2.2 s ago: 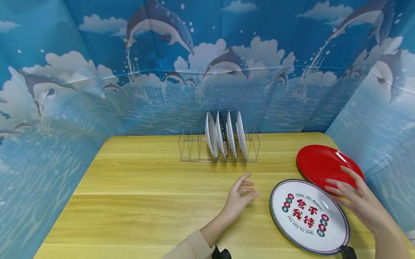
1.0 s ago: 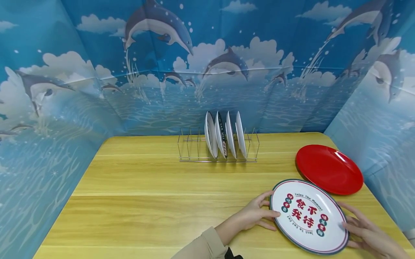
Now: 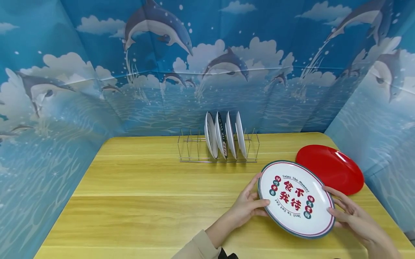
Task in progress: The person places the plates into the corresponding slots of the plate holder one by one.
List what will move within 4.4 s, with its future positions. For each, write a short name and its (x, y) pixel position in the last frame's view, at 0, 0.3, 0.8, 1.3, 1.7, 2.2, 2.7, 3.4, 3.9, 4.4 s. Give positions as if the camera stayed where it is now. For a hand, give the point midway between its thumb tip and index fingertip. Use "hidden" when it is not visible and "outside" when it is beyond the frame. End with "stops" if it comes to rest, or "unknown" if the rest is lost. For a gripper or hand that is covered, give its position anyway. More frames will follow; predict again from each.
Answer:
large white plate with red characters: (296, 199) (281, 185) (249, 163) (206, 133) (179, 123) (172, 123) (189, 125) (201, 131) stops
left hand: (271, 187) (256, 175) (227, 154) (183, 130) (158, 123) (163, 126) (189, 127) (206, 132) stops
right hand: (330, 197) (315, 183) (287, 155) (270, 140) (261, 138) stops

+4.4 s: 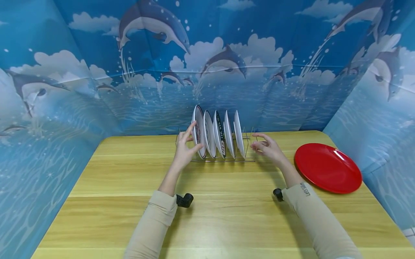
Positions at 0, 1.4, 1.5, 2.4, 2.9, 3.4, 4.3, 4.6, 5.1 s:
red plate: (328, 168) (328, 168) (328, 168) (329, 169) (326, 171) (320, 175) (304, 161) (288, 150) (247, 129)
left hand: (205, 133) (261, 162) (271, 165) (289, 166) (296, 169) (297, 172) (284, 157) (268, 148) (231, 130)
right hand: (259, 138) (352, 159) (364, 163) (370, 176) (358, 178) (352, 181) (335, 167) (322, 155) (290, 143)

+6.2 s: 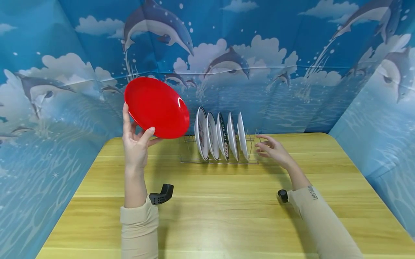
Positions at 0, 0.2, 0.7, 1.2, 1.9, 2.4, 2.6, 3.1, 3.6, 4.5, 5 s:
large white plate with red characters: (202, 134) (202, 134) (202, 134) (202, 134) (202, 134) (202, 134) (200, 133) (196, 130) stops
red plate: (157, 108) (159, 114) (178, 124) (188, 130) (191, 133) (190, 132) (189, 131) (185, 123) (180, 122) stops
wire plate rack with plates: (220, 146) (220, 146) (220, 146) (220, 146) (220, 146) (220, 146) (219, 148) (216, 155) (213, 155) stops
left hand: (148, 116) (153, 120) (177, 128) (192, 131) (197, 137) (205, 144) (202, 143) (187, 136) (184, 136) (242, 172) (243, 171)
right hand: (264, 139) (264, 139) (264, 140) (264, 140) (264, 140) (264, 140) (263, 144) (252, 163) (247, 167) (253, 152) (252, 156)

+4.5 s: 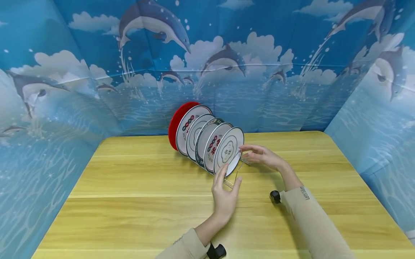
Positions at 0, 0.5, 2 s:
large white plate with red characters: (191, 127) (190, 128) (211, 119)
red plate: (178, 120) (177, 120) (209, 107)
left hand: (239, 170) (240, 169) (213, 181)
right hand: (250, 150) (249, 154) (235, 181)

